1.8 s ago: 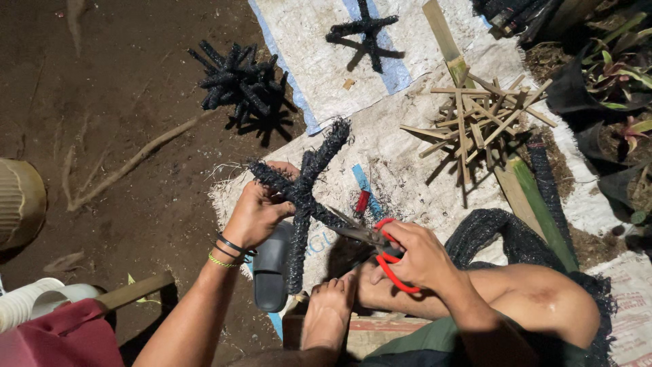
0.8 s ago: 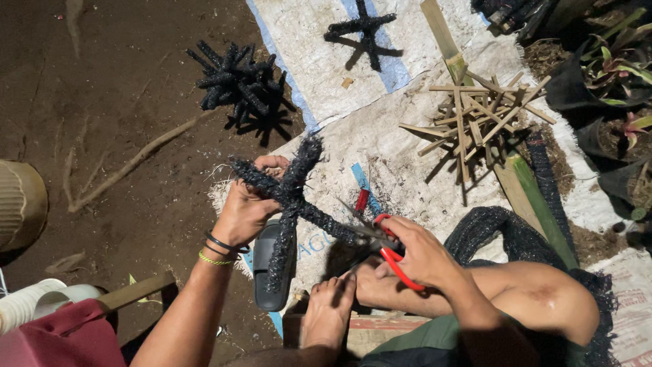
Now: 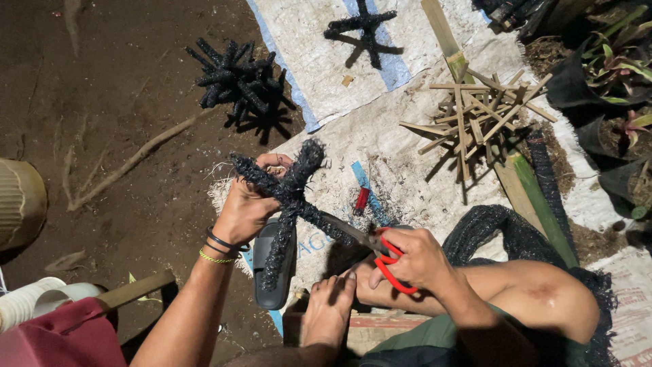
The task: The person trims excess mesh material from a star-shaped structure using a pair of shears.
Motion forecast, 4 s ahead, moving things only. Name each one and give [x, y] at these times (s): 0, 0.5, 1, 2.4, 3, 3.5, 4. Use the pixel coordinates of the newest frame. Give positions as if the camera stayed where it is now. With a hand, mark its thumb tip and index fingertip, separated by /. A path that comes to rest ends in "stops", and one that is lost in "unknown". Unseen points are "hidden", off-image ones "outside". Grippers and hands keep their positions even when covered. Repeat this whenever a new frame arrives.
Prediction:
black mesh-wrapped star structure: [290, 196] [301, 193] [302, 186] [292, 183] [299, 186] [309, 194] [309, 191]
red-handled shears: [375, 246] [374, 239] [378, 233] [382, 226] [379, 229] [375, 237] [375, 237]
left hand: [282, 205]/[291, 169] [291, 204]/[295, 176] [296, 201]/[292, 193] [289, 198]/[279, 188] [293, 202]/[287, 198] [302, 209]/[296, 204] [302, 207]/[292, 198]
right hand: [368, 281]/[389, 251] [366, 265]/[374, 228] [368, 262]/[381, 224] [371, 263]/[391, 215] [374, 255]/[385, 222] [365, 265]/[384, 235] [365, 264]/[386, 238]

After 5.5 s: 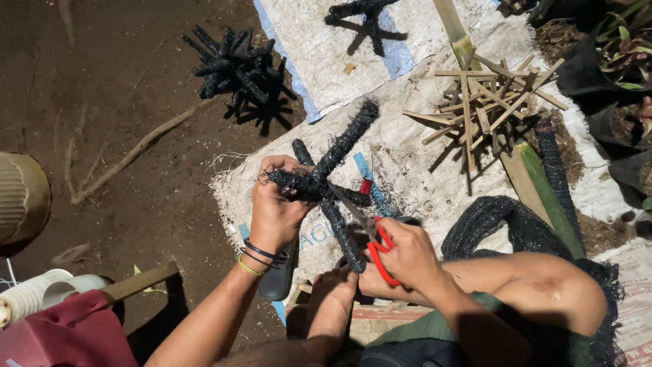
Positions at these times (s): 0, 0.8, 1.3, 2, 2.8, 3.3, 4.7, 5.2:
black mesh-wrapped star structure: [319, 186] [307, 187] [311, 199] [292, 178] [312, 186] [347, 235] [311, 193] [312, 190]
red-handled shears: [371, 230] [394, 218] [400, 209] [409, 207] [413, 207] [430, 196] [392, 234] [397, 238]
left hand: [315, 194]/[300, 172] [304, 190]/[299, 176] [305, 190]/[306, 184] [295, 198]/[274, 156] [313, 188]/[303, 203] [338, 211]/[325, 229] [299, 185]/[302, 177] [293, 180]/[296, 173]
right hand: [368, 243]/[378, 231] [377, 239]/[398, 211] [383, 229]/[406, 206] [391, 223]/[407, 199] [395, 226]/[406, 200] [405, 212]/[402, 203] [388, 268]/[395, 236] [400, 254]/[391, 241]

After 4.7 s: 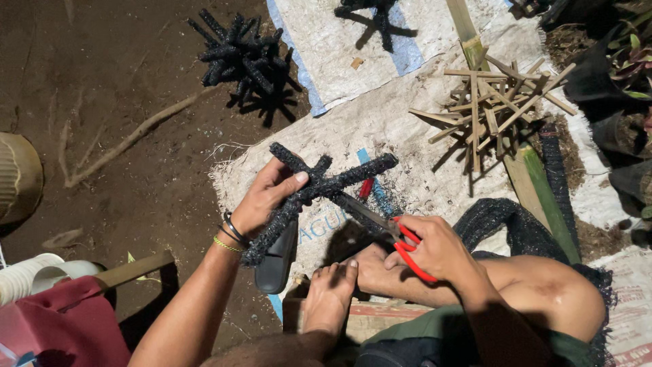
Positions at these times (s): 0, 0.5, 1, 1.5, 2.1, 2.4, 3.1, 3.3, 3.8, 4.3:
black mesh-wrapped star structure: [314, 187] [315, 183] [315, 176] [309, 171] [306, 175] [305, 172] [312, 178] [303, 171] stops
red-handled shears: [393, 230] [398, 235] [401, 214] [391, 215] [388, 224] [390, 219] stops
left hand: [302, 178]/[305, 170] [296, 173]/[300, 166] [297, 166]/[299, 168] [291, 167]/[294, 170] [288, 168]/[290, 169] [287, 166]/[292, 165] [296, 165]/[296, 165] [285, 159]/[285, 162] stops
right hand: [388, 264]/[396, 232] [400, 251]/[391, 238] [384, 239]/[405, 211] [377, 241]/[404, 207] [372, 245]/[401, 230] [379, 243]/[402, 215] [374, 245]/[395, 215] [378, 244]/[401, 211] stops

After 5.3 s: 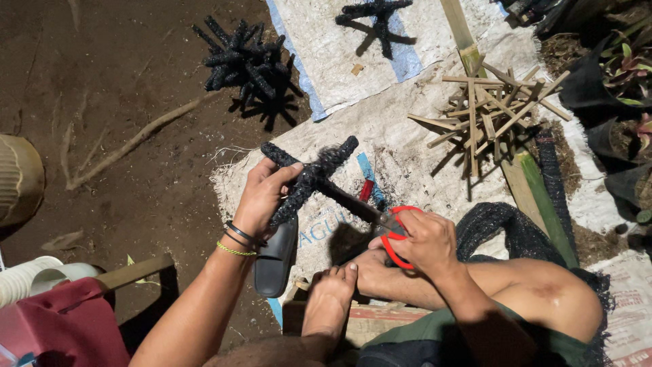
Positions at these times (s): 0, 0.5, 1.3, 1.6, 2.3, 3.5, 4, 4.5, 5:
black mesh-wrapped star structure: [312, 176] [314, 178] [301, 175] [300, 175] [311, 178] [321, 192] [323, 193] [322, 190] [322, 188]
red-handled shears: [386, 223] [386, 219] [391, 225] [406, 211] [390, 219] [384, 225] stops
left hand: [297, 168]/[297, 171] [298, 170]/[298, 173] [281, 168]/[285, 165] [282, 175]/[282, 172] [295, 171]/[294, 178] [309, 176]/[321, 184] [317, 173]/[323, 186] [312, 172]/[314, 186] [311, 177]/[320, 176]
right hand: [372, 243]/[399, 223] [374, 251]/[396, 214] [386, 240]/[405, 225] [392, 239]/[414, 206] [377, 245]/[399, 212] [386, 238]/[391, 218] [378, 240]/[390, 230] [369, 253]/[383, 227] [368, 250]/[380, 230]

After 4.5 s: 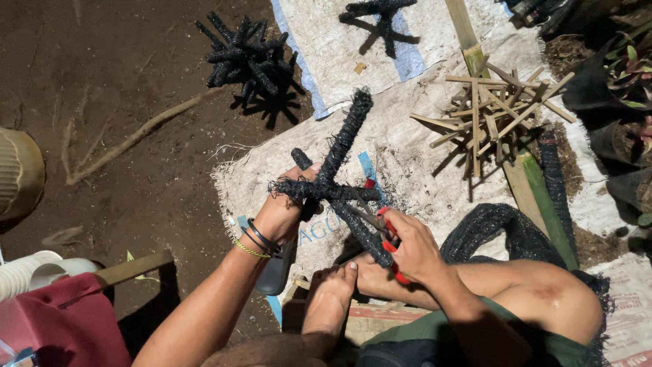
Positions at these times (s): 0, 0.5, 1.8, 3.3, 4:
black mesh-wrapped star structure: [324, 188] [323, 185] [344, 179] [328, 166] [345, 180]
red-handled shears: [382, 226] [383, 227] [408, 209] [386, 224] [390, 224]
left hand: [314, 169]/[316, 183] [313, 173]/[321, 173] [335, 195]/[332, 174] [318, 183]/[318, 153] [334, 197]/[338, 173]
right hand: [369, 251]/[384, 226] [369, 248]/[381, 228] [396, 225]/[385, 230] [375, 249]/[386, 232] [394, 233]/[394, 221]

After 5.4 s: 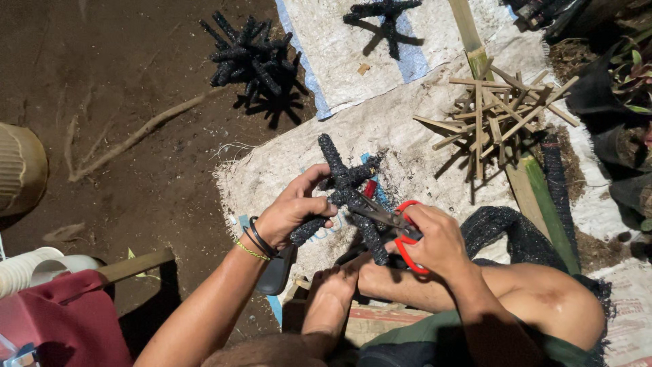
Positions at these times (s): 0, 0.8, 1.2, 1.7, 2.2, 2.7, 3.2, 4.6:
red-handled shears: [397, 222] [390, 222] [391, 219] [388, 221] [390, 223] [390, 222] [390, 219] [416, 212]
left hand: [330, 208]/[340, 176] [348, 217]/[341, 180] [357, 225]/[337, 180] [353, 221]/[334, 175] [352, 219]/[334, 171] [355, 220]/[329, 166] [361, 229]/[332, 164] [348, 216]/[343, 168]
right hand: [387, 250]/[403, 221] [389, 228]/[400, 223] [391, 228]/[401, 213] [387, 229]/[396, 217] [375, 233]/[396, 218] [374, 232]/[400, 224] [373, 231]/[403, 217] [394, 227]/[391, 229]

